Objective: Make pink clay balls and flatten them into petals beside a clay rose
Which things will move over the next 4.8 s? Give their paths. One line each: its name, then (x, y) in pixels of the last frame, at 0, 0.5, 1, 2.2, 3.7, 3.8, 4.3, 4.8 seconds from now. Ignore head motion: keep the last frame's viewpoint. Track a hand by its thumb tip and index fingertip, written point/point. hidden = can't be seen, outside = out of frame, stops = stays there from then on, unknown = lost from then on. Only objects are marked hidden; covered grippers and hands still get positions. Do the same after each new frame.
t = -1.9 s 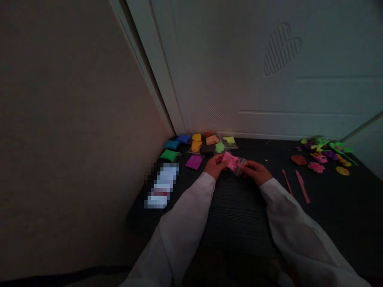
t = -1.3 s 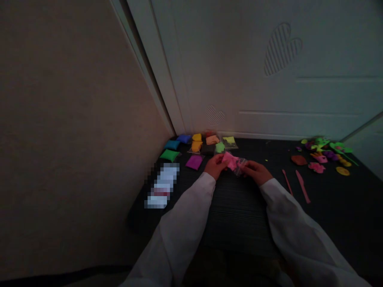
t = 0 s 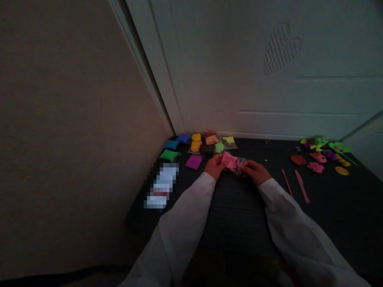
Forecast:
left hand: (228, 158)/(229, 156) (227, 159)/(225, 151) (236, 167)/(237, 163) (236, 167)/(235, 166) (238, 169)/(238, 168) (238, 169)/(238, 168) (238, 169)/(239, 168) (236, 167)/(234, 166)

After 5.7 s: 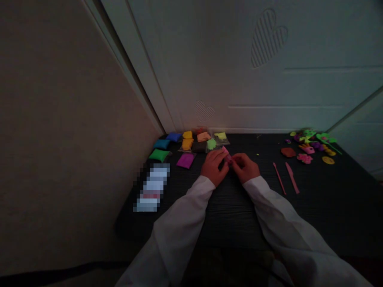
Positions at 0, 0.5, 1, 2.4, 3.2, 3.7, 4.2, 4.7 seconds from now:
clear bag of pink clay: (226, 155) (225, 155) (227, 161) (224, 160) (226, 161) (227, 163) (224, 159) (223, 158)

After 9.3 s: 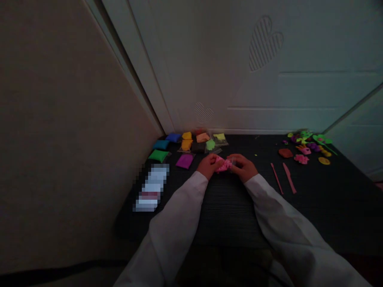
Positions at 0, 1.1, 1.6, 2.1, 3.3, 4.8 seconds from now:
clear bag of pink clay: (223, 164) (220, 161) (217, 159) (219, 163) (210, 154) (214, 157)
small piece of pink clay: hidden (242, 154) (237, 155) (233, 166) (231, 171) (230, 171)
left hand: (222, 159)/(223, 159) (216, 155)/(218, 156) (211, 154)/(213, 153) unknown
right hand: (228, 164)/(226, 160) (243, 153)/(240, 150) (239, 155)/(235, 153) (230, 163)/(228, 161) (230, 168)/(228, 167) (230, 165)/(229, 160)

